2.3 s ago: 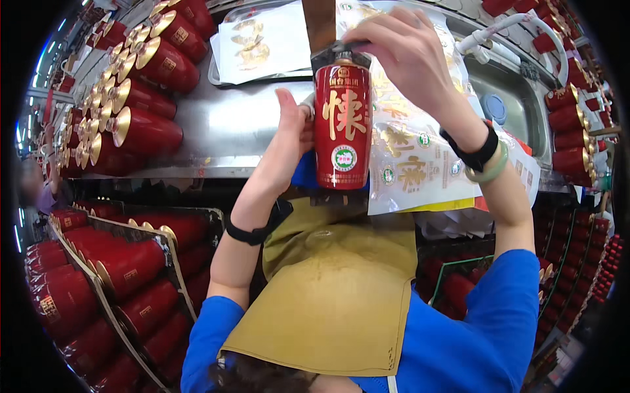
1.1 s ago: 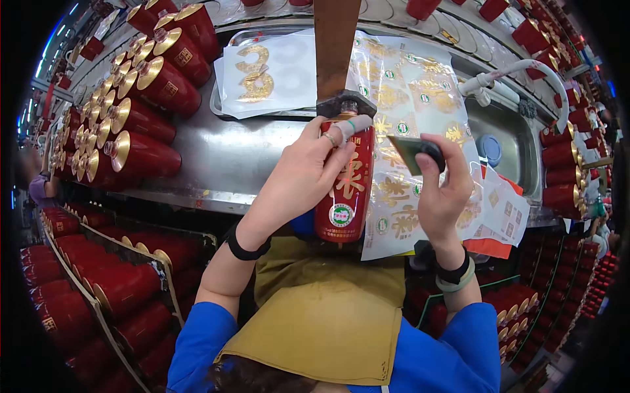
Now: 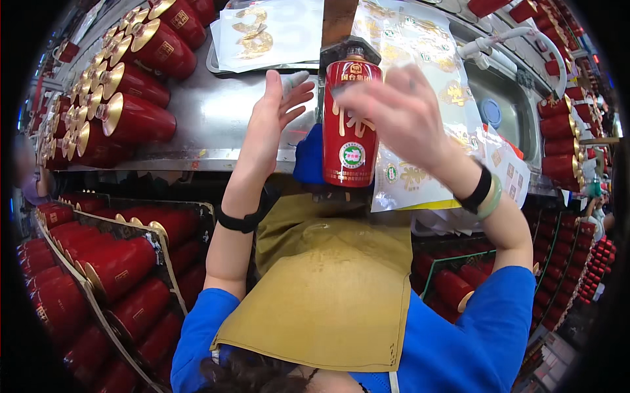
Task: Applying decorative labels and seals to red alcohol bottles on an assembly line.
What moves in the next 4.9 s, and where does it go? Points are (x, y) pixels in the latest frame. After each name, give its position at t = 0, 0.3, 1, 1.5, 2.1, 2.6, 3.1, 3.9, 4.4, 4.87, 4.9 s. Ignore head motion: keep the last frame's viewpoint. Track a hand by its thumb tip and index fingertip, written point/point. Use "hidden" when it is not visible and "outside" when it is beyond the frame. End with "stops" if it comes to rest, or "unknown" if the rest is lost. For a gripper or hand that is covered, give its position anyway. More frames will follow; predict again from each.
red bottle with gold shoulder: (351, 120) (348, 123) (356, 121) (351, 122) (361, 124) (358, 123) (356, 119) (366, 121) (363, 120) (357, 120) (357, 120)
dark green scraper card: (345, 90) (382, 183) (437, 155) (374, 162) (418, 147) (413, 149) (337, 149) (506, 149) (500, 121) (490, 86) (488, 91)
square gold character decal: hidden hidden hidden hidden hidden hidden hidden (493, 157) (470, 99) (475, 79) (469, 82)
left hand: (273, 72)/(305, 77) (346, 146)/(314, 96) (374, 179)/(325, 99) (348, 179)/(314, 106) (368, 171)/(324, 102) (363, 169)/(316, 102) (351, 176)/(312, 113) (350, 177)/(336, 110) (350, 180)/(328, 109) (359, 176)/(326, 111) (360, 177)/(327, 112)
right hand: (361, 114)/(349, 107) (393, 186)/(390, 174) (439, 153)/(446, 139) (382, 167)/(379, 155) (423, 143)/(431, 128) (418, 141)/(428, 124) (361, 136)/(347, 121) (493, 157)/(499, 142) (470, 103)/(471, 99) (476, 77)/(478, 75) (471, 80)/(474, 77)

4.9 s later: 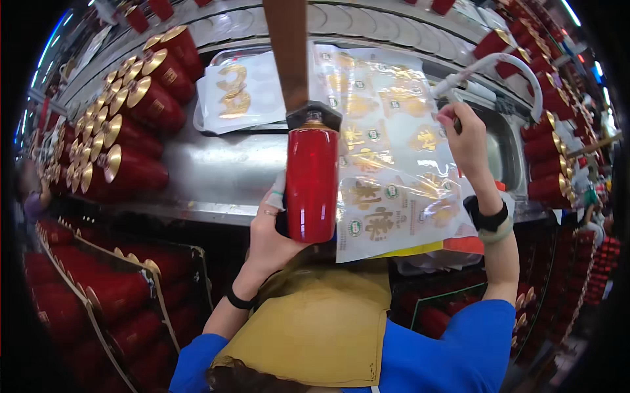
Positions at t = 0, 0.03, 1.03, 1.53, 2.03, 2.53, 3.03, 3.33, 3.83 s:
dark green scraper card: (457, 125) (453, 131) (354, 152) (356, 153) (354, 166) (357, 167) stops
square gold character decal: (440, 120) (433, 125) (317, 161) stops
left hand: (322, 230)/(289, 173) (323, 231)/(290, 173) (319, 200)/(294, 154) (316, 200)/(294, 154) (313, 194)/(291, 155) (312, 194)/(294, 157) (313, 188)/(290, 151) (317, 201)/(289, 156) (312, 201)/(288, 158)
right hand: (442, 118)/(443, 115) (435, 123)/(437, 119) (318, 146)/(335, 137) (323, 144)/(337, 142) (319, 159)/(335, 155) (324, 156)/(336, 154) (319, 164)/(336, 156) stops

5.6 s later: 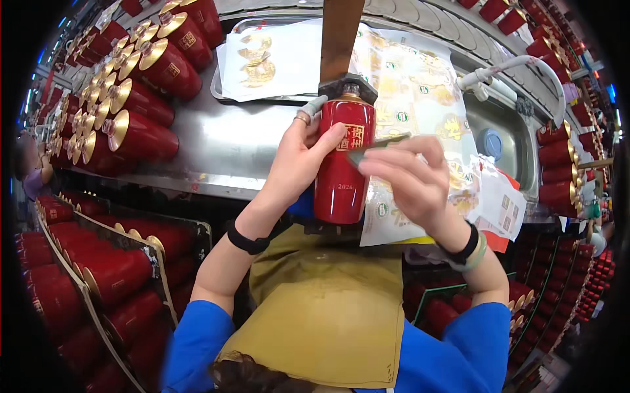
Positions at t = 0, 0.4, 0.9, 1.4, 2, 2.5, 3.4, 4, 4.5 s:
red bottle with gold shoulder: (344, 160) (346, 160) (345, 160) (346, 160) (345, 159) (346, 159) (350, 166) (167, 98) (159, 99)
dark green scraper card: (374, 149) (362, 71) (411, 168) (414, 159) (368, 179) (349, 160) (396, 62) (448, 71) hidden
left hand: (342, 126)/(327, 102) (297, 103)/(325, 111) (342, 167)/(325, 124) (349, 178)/(326, 125) (330, 144)/(326, 118) (272, 121)/(315, 126) (370, 141)/(368, 140) (190, 86)/(146, 97) outside
right hand: (378, 190)/(363, 182) (372, 75)/(366, 65) (409, 171)/(418, 163) (416, 162)/(427, 150) (376, 197)/(364, 191) (363, 176)/(348, 171) (402, 69)/(411, 44) (421, 69)/(425, 54) outside

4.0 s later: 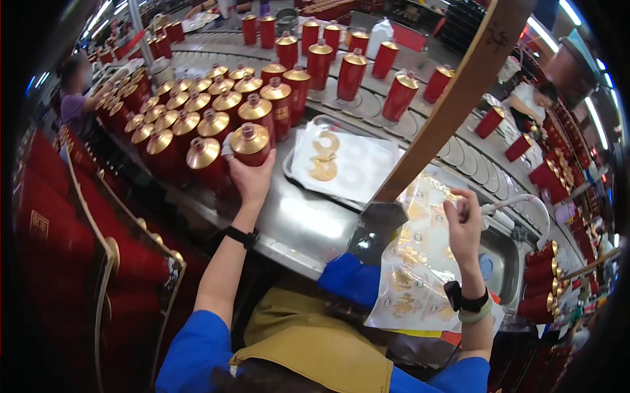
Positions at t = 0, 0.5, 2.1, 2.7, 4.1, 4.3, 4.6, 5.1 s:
red bottle with gold shoulder: (251, 149) (279, 161) stops
red bottle with gold shoulder: hidden hidden (310, 118) hidden hidden hidden (229, 246) (327, 246)
red bottle with gold shoulder: hidden hidden (441, 150) (332, 246) (287, 188) (298, 184) (297, 184) (301, 193)
red bottle with gold shoulder: hidden hidden (473, 178) (381, 245) (268, 153) (279, 152) (279, 150) (256, 189)
left hand: (272, 151)/(233, 137) (350, 83)/(323, 54) (325, 104)/(310, 78) (283, 148)/(264, 124) unknown
right hand: (445, 205)/(451, 195) (430, 113)/(422, 93) (471, 133)/(476, 136) (349, 209)/(345, 188) (241, 193)/(250, 183) (251, 200)/(258, 189) (240, 195)/(247, 183) (443, 210)/(441, 209)

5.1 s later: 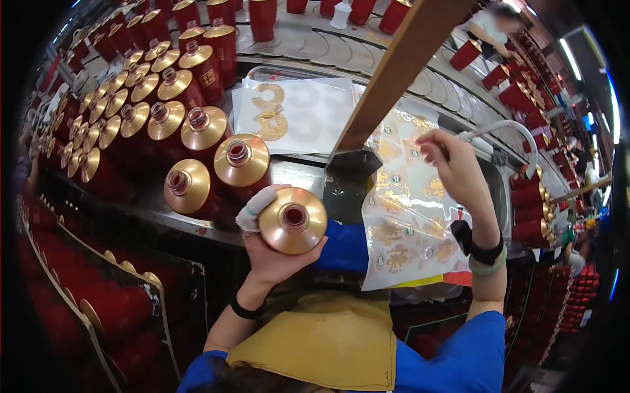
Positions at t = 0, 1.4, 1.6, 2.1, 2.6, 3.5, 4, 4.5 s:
dark green scraper card: (442, 151) hidden hidden hidden (460, 188) (439, 190) hidden hidden
red bottle with gold shoulder: (292, 222) (306, 207) stops
red bottle with gold shoulder: (244, 170) (239, 173) (238, 177) (246, 171) (246, 171) (230, 177) (198, 199) (197, 197)
red bottle with gold shoulder: (195, 193) (195, 193) (195, 193) (195, 193) (188, 182) (153, 180) stops
curved gold ring decal: (270, 126) (274, 127) (293, 114) (358, 89) (423, 187) (437, 184) (454, 179) (477, 163)
left hand: (319, 241)/(278, 195) (262, 187)/(232, 143) (262, 194)/(232, 145) (254, 225)/(202, 211) (216, 190)/(167, 178) (244, 183)/(204, 152) (212, 191)/(155, 178) (377, 295)/(361, 223)
right hand: (418, 151)/(415, 149) (281, 116)/(288, 114) (301, 99)/(307, 97) (376, 99)/(376, 96) (441, 170)/(438, 170) (424, 175)/(423, 174) (450, 184)/(449, 182) (462, 160)/(462, 156)

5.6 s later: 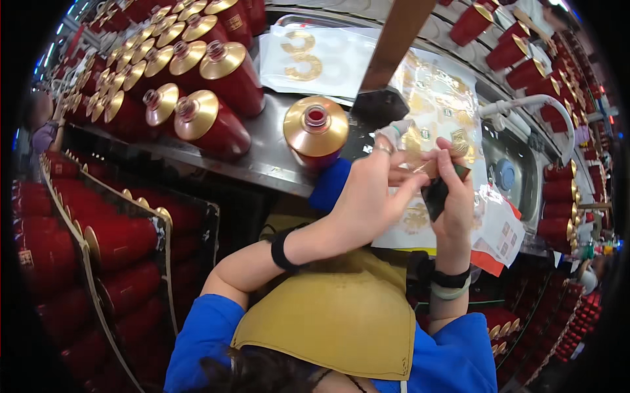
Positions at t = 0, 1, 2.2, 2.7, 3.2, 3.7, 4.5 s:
dark green scraper card: (443, 192) (458, 190) (424, 152) (376, 134) (362, 133) stops
red bottle with gold shoulder: (316, 135) (319, 98) (305, 126) stops
curved gold ring decal: (425, 162) (442, 153) (391, 129) (339, 118) (328, 121) (324, 123) (323, 126)
left hand: (419, 178)/(407, 134) (282, 60)/(327, 61) (332, 144)/(290, 93) (302, 158)/(273, 117) (276, 114)/(252, 89) (287, 122)/(257, 91) (292, 125)/(257, 92)
right hand: (446, 153)/(437, 140) (461, 152)/(457, 130) (383, 138)/(393, 94) (329, 135)/(340, 88) (328, 126)/(341, 77) (329, 126)/(349, 81) (329, 127)/(349, 80)

